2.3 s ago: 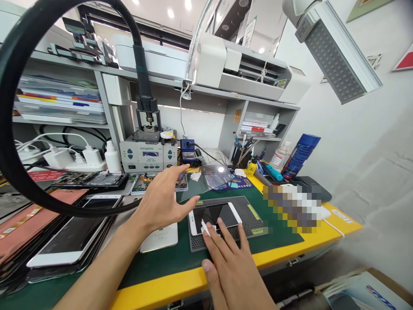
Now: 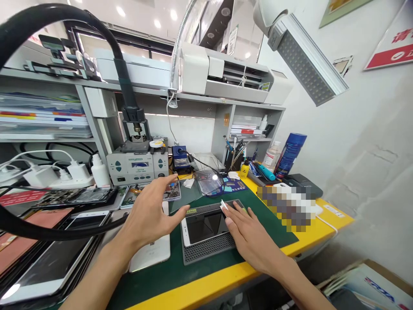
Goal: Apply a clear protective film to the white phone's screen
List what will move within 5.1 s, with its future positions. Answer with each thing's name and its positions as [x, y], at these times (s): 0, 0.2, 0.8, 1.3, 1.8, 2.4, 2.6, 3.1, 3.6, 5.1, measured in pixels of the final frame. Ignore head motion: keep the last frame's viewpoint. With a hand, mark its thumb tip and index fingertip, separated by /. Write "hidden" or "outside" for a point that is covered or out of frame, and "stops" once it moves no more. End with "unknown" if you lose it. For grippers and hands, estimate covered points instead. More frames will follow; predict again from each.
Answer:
small white cleaning wipe: [224, 207] [226, 210] [233, 223] [213, 231] [180, 238] [187, 213] [200, 209] [224, 204] [229, 215] [213, 261]
right hand: [226, 220]/[221, 207] [229, 228]/[223, 213] [236, 248]/[228, 226] [213, 266]/[205, 237] [179, 272]/[175, 245] [179, 236]/[180, 215] [198, 229]/[196, 212] [223, 219]/[220, 206] [230, 237]/[225, 217] [223, 278]/[207, 268]

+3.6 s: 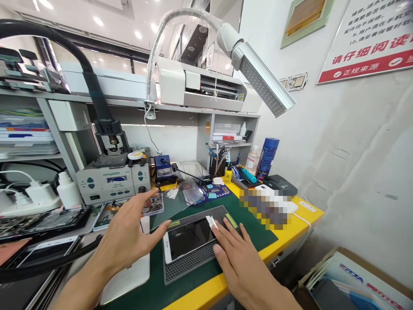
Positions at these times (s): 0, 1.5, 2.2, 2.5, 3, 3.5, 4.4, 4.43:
small white cleaning wipe: [212, 223] [194, 276] [164, 241] [178, 226] [217, 210] [225, 201] [220, 198] [220, 198]
clear screen protector film: [183, 201] [182, 202] [181, 200] [180, 201] [182, 201] [182, 202] [197, 223] [198, 224]
left hand: [167, 220]/[158, 190] [167, 219]/[160, 192] [165, 217]/[157, 190] [165, 218]/[157, 190] [166, 219]/[158, 191] [167, 220]/[159, 192] [181, 245]/[180, 208] [182, 247]/[180, 209]
right hand: [212, 246]/[208, 226] [204, 292]/[188, 284] [162, 280]/[158, 251] [175, 253]/[174, 230] [216, 227]/[214, 211] [226, 211]/[222, 202] [222, 233]/[206, 194] [222, 233]/[206, 196]

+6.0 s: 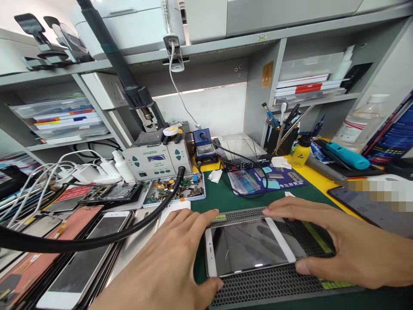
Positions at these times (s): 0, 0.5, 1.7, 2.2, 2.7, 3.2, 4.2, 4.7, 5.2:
left hand: [213, 279]/[219, 215] [210, 277]/[218, 219] [206, 275]/[210, 246] [203, 267]/[212, 242] [197, 267]/[210, 238] [197, 265]/[210, 244] [201, 266]/[214, 241] [203, 272]/[213, 246] [204, 271]/[212, 247]
right hand: [297, 262]/[266, 214] [303, 269]/[267, 216] [302, 270]/[265, 219] [304, 280]/[269, 227] [304, 279]/[271, 228] [304, 275]/[279, 230] [301, 269]/[278, 229] stops

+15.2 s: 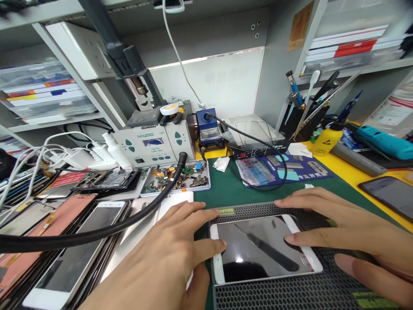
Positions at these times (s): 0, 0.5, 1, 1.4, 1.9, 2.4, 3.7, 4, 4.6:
left hand: [201, 253]/[232, 245] [205, 251]/[237, 244] [205, 245]/[233, 243] [205, 242]/[232, 243] [209, 247]/[239, 240] [216, 246]/[246, 237] [219, 239]/[252, 247] [226, 241]/[254, 248] [228, 275]/[246, 229]

